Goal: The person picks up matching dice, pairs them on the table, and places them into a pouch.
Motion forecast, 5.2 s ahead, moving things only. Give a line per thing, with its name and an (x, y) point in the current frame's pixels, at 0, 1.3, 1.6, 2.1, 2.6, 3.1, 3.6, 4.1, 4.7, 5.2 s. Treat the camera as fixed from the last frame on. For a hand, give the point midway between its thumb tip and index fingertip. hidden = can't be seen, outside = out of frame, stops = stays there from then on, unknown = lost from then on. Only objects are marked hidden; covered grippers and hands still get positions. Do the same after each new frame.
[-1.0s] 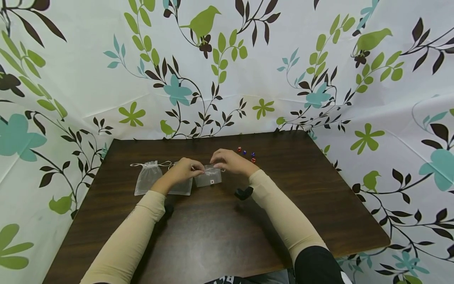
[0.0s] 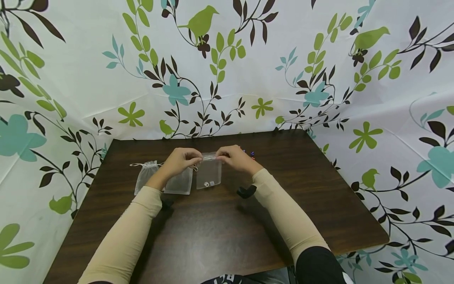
left hand: (199, 161) (192, 155) (189, 154) (186, 152) (186, 151) (186, 150) (187, 150) (177, 152) (174, 169) (172, 170)
right hand: (213, 160) (222, 156) (222, 155) (224, 155) (226, 155) (228, 154) (228, 151) (228, 145) (207, 156) (200, 159)

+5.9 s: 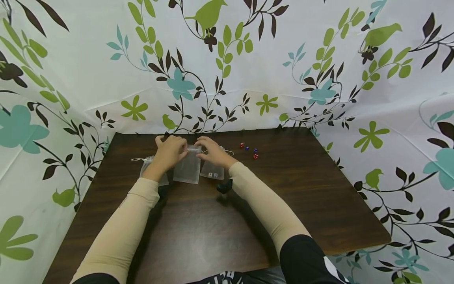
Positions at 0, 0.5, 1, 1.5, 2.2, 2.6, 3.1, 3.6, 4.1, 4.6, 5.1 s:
sheer white drawstring pouch: (187, 165) (189, 153) (189, 156) (189, 161) (190, 165) stops
left hand: (181, 152) (181, 149) (181, 160) (181, 163) (181, 165) stops
right hand: (192, 151) (193, 147) (193, 159) (193, 163) (194, 159) (213, 147) (235, 141) (241, 142) (239, 144) stops

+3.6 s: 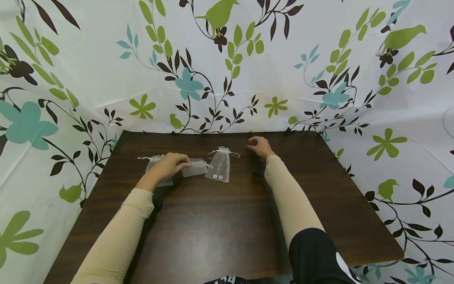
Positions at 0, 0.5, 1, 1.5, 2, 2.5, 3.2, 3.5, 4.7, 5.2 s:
red die: (248, 147) (248, 147) (247, 147) (246, 148) (248, 154) (250, 163) (251, 167) stops
right hand: (248, 144) (246, 146) (244, 146) (243, 146) (246, 154) (248, 163) (248, 168) (253, 162) (261, 159) (257, 160)

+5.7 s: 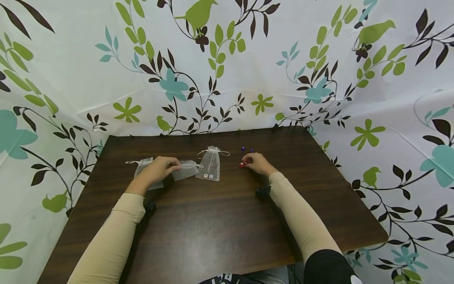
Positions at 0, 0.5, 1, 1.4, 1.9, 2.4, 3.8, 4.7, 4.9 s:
red die: (241, 165) (241, 165) (241, 165) (241, 165) (241, 164) (240, 162) (189, 152) (187, 173) (187, 173)
right hand: (243, 164) (243, 165) (242, 165) (240, 165) (238, 165) (236, 163) (183, 153) (184, 162) (186, 164)

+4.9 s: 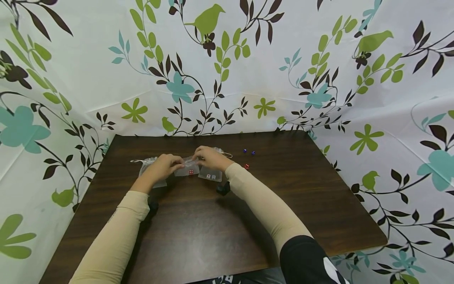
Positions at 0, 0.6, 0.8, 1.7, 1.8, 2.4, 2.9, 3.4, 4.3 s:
red die: (247, 166) (247, 166) (247, 166) hidden hidden (247, 165) (246, 165) (245, 161) (215, 146)
right hand: (190, 164) (190, 162) (190, 161) (204, 154) (211, 153) (241, 165) (243, 167) (242, 163) (208, 148)

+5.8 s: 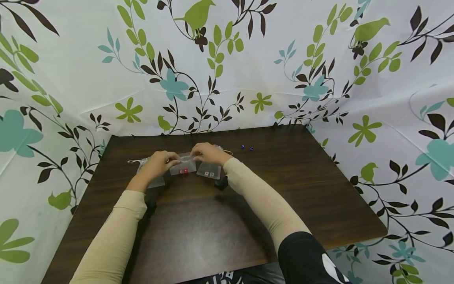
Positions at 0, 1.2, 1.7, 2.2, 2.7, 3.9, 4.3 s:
left hand: (175, 163) (169, 151) (165, 152) (162, 153) (161, 153) (139, 161) (140, 167)
right hand: (188, 159) (188, 150) (191, 150) (192, 149) (196, 148) (180, 150) (174, 156)

